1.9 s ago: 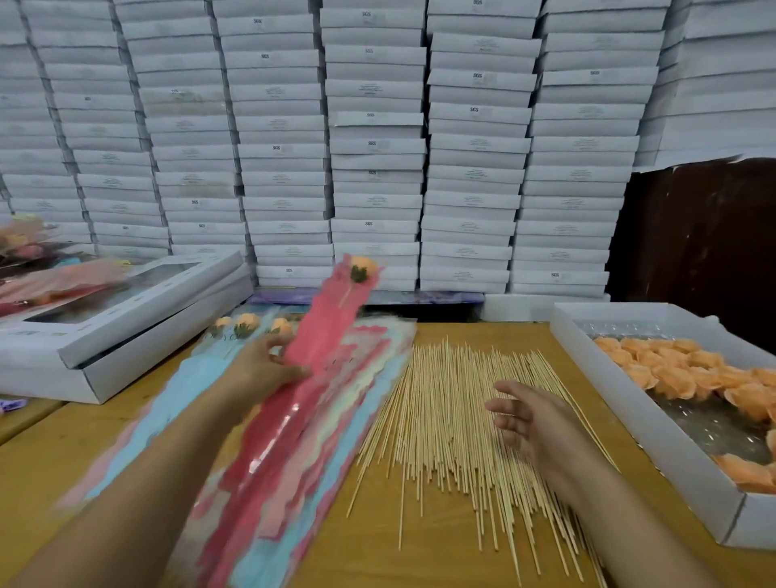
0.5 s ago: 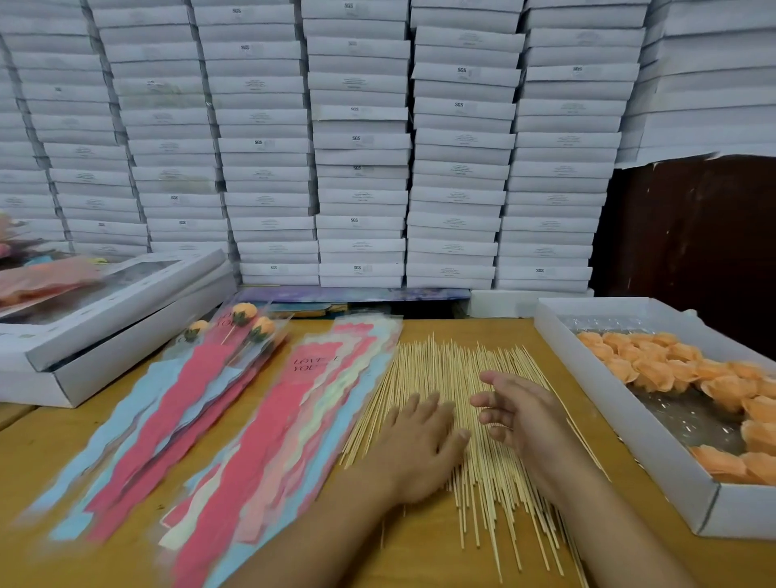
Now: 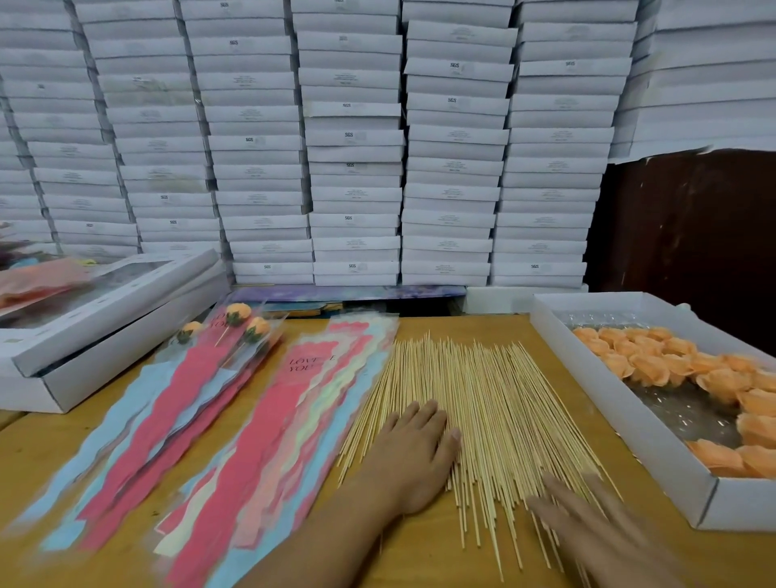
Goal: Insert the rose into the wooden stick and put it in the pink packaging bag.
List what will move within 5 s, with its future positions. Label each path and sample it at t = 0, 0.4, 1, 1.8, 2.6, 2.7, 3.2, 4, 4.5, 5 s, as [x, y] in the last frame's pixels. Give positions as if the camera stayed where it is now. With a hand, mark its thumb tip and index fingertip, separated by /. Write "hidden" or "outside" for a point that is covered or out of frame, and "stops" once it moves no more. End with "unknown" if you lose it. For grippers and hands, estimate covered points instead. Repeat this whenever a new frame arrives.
orange rose head: [714, 457] [714, 457] [714, 457] [714, 457] [696, 421] [699, 382] [463, 425] [394, 374] [358, 361] [349, 360]
thin wooden stick: hidden hidden hidden hidden hidden hidden hidden [486, 419] [520, 409] [511, 423]
left hand: [453, 429]/[443, 402] [453, 427]/[446, 403] [448, 419]/[444, 399] [439, 408]/[441, 394] [437, 406]/[444, 404] [440, 408]/[446, 398] [471, 446]/[473, 431] [407, 380]/[407, 377] [376, 367]/[383, 366] [364, 364]/[374, 362]
right hand: outside/[500, 472] [516, 506]/[529, 426] [454, 570]/[440, 448] [685, 437]/[700, 449] [673, 429]/[688, 419] [663, 392]/[676, 366] [444, 433]/[443, 381] [477, 421]/[495, 437] [525, 420]/[518, 415] [517, 427]/[512, 441]

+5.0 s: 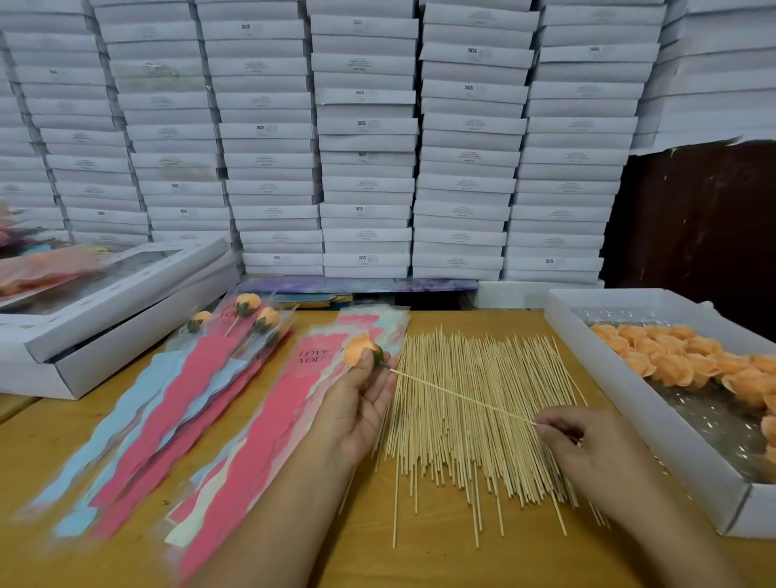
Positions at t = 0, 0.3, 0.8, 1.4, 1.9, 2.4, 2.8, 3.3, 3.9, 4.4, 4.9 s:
orange rose head: [363, 353] [363, 353] [363, 355] [364, 355] [364, 353] [364, 354] [364, 354] [364, 354] [369, 356] [368, 356] [392, 314]
thin wooden stick: [529, 421] [529, 422] [579, 406] [596, 417] [525, 416] [528, 425] [526, 427] [524, 427] [521, 435] [522, 430] [530, 409]
left hand: [377, 357]/[387, 355] [376, 357]/[386, 357] [377, 359]/[387, 359] [380, 358]/[389, 358] [380, 356]/[389, 357] [378, 358]/[388, 358] [377, 359]/[387, 358] [378, 358]/[387, 358] [382, 361]/[392, 361] [382, 362]/[392, 360] [405, 351]/[409, 354]
right hand: [534, 425]/[531, 439] [535, 425]/[532, 441] [566, 386]/[558, 373] [580, 385]/[569, 362] [482, 400]/[452, 377] [489, 412]/[457, 388] [485, 412]/[455, 389] [483, 412]/[453, 388] [466, 417]/[451, 391] [483, 411]/[483, 428] [499, 388]/[498, 419]

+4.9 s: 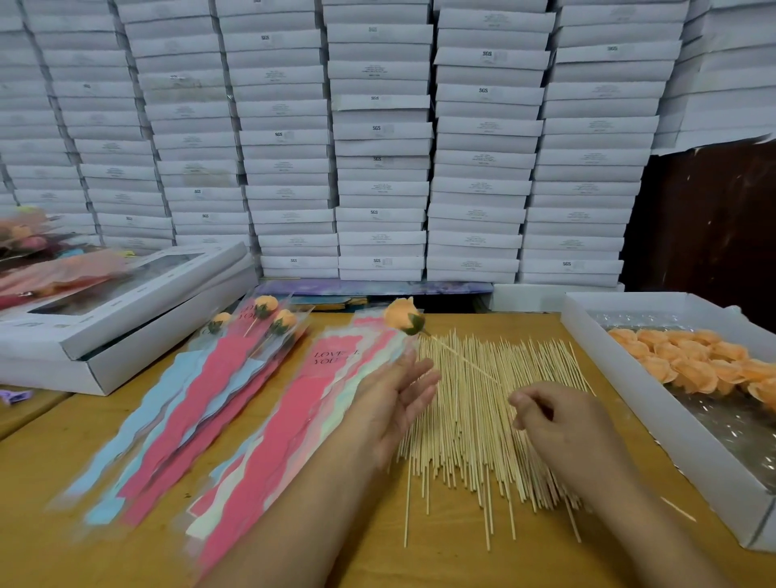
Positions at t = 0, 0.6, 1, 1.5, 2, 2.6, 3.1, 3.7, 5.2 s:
orange rose head: [404, 316] [451, 251] [449, 254] [447, 257] [383, 260] [371, 289] [401, 280] [480, 187] [529, 140]
thin wooden stick: [543, 413] [558, 377] [557, 379] [556, 383] [474, 406] [478, 426] [494, 420] [538, 369] [475, 316]
pink LOVE YOU packaging bag: [280, 435] [280, 435] [281, 435] [280, 441] [381, 499] [412, 522] [433, 526] [415, 538] [428, 558]
left hand: [417, 353]/[421, 357] [303, 375]/[291, 382] [309, 400]/[269, 388] [306, 383]/[292, 385] [401, 410]/[401, 409] [422, 379]/[433, 392] [433, 382]/[440, 389] [449, 413]/[436, 397] [468, 419]/[468, 429]
right hand: [512, 392]/[511, 423] [553, 373]/[538, 352] [551, 375]/[535, 364] [549, 375]/[533, 368] [452, 390]/[436, 379] [450, 409]/[437, 407] [466, 402]/[454, 397] [513, 326]/[503, 319] [474, 281]/[468, 275]

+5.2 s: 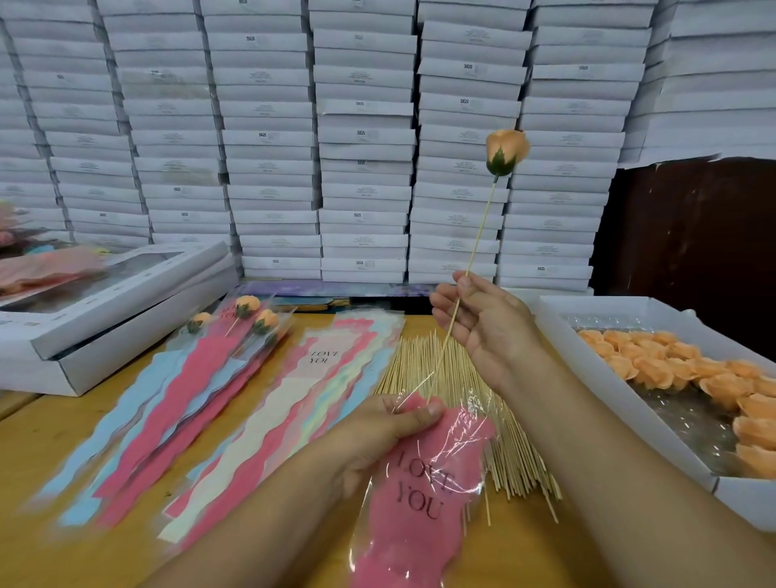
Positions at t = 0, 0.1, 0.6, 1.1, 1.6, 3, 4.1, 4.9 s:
orange rose head: [506, 152] [505, 151] [463, 184] [482, 199] [493, 228] [461, 321] [447, 383] [435, 452]
thin wooden stick: [455, 315] [456, 316] [454, 340] [457, 351] [460, 373] [436, 451] [440, 515] [397, 552]
pink LOVE YOU packaging bag: [410, 539] [408, 540] [413, 526] [425, 527] [418, 536] [421, 531] [429, 533] [403, 534]
left hand: [448, 412]/[447, 422] [445, 412]/[445, 416] [430, 386]/[432, 400] [450, 415]/[442, 406] [456, 434]/[444, 412] [450, 423]/[438, 399] [455, 400]/[448, 404] [429, 366]/[453, 391]
right hand: [455, 282]/[449, 277] [456, 285]/[449, 278] [446, 320]/[439, 315] [451, 330]/[447, 320] [466, 312]/[478, 278] [464, 341]/[436, 342] [455, 365]/[444, 368] [432, 382]/[427, 430]

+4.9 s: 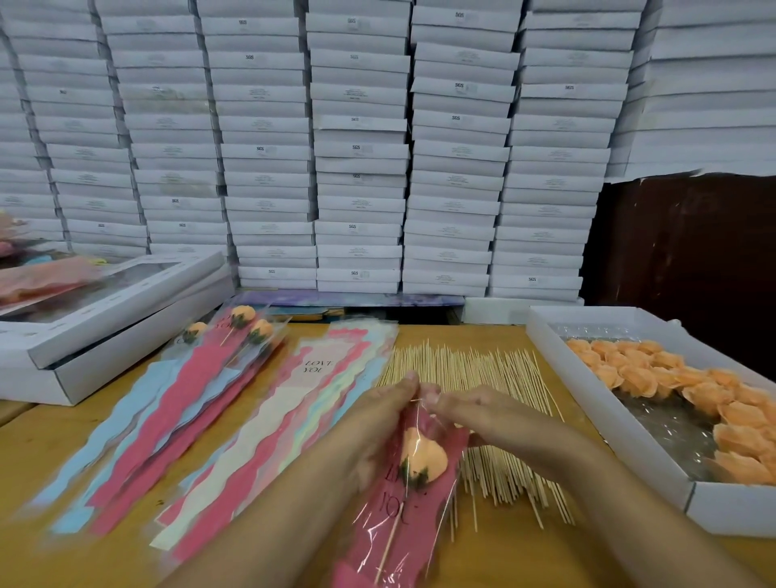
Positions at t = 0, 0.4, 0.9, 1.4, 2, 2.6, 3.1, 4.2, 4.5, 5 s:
orange rose head: [423, 458] [433, 464] [428, 415] [466, 369] [465, 335] [456, 329] [465, 323] [380, 239] [258, 269] [204, 322]
thin wooden stick: [386, 558] [416, 562] [442, 507] [459, 453] [457, 424] [448, 420] [442, 413] [335, 319] [210, 344] [163, 392]
pink LOVE YOU packaging bag: [392, 539] [412, 541] [452, 513] [453, 469] [451, 440] [443, 436] [432, 430] [306, 365] [180, 389] [153, 407]
left hand: [418, 374]/[441, 399] [416, 370]/[440, 390] [392, 354]/[411, 368] [466, 478]/[469, 468] [465, 453]/[463, 446] [456, 453]/[460, 441] [456, 442]/[456, 430] [330, 356]/[325, 353] [202, 377]/[197, 362] [180, 397]/[175, 387]
right hand: [420, 390]/[416, 437] [422, 400]/[406, 402] [420, 444]/[417, 440] [455, 386]/[448, 389] [459, 407]/[451, 398] [455, 413]/[443, 400] [452, 417]/[437, 401] [478, 397]/[476, 367] [484, 389]/[478, 367] [483, 389]/[478, 367]

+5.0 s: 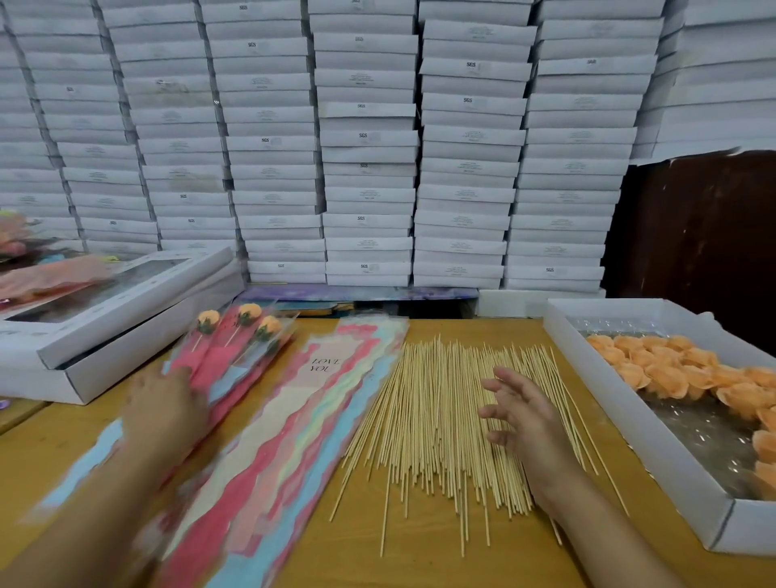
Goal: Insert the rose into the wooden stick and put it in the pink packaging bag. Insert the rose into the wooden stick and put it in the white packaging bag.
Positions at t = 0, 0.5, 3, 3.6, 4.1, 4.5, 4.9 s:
orange rose head: hidden outside [745, 385] [462, 418] [400, 382] [391, 372] [365, 358]
thin wooden stick: hidden hidden hidden hidden [468, 438] [474, 421] [476, 409]
left hand: [186, 397]/[181, 387] [459, 423]/[448, 390] [468, 450]/[466, 421] [467, 442]/[473, 424] [418, 390]/[405, 382] [407, 382]/[403, 377] [384, 370]/[390, 366]
right hand: [496, 391]/[491, 368] [494, 392]/[489, 368] [711, 386]/[727, 387] [434, 415]/[451, 378] [452, 426]/[470, 444] [465, 415]/[490, 438] [472, 410]/[467, 414]

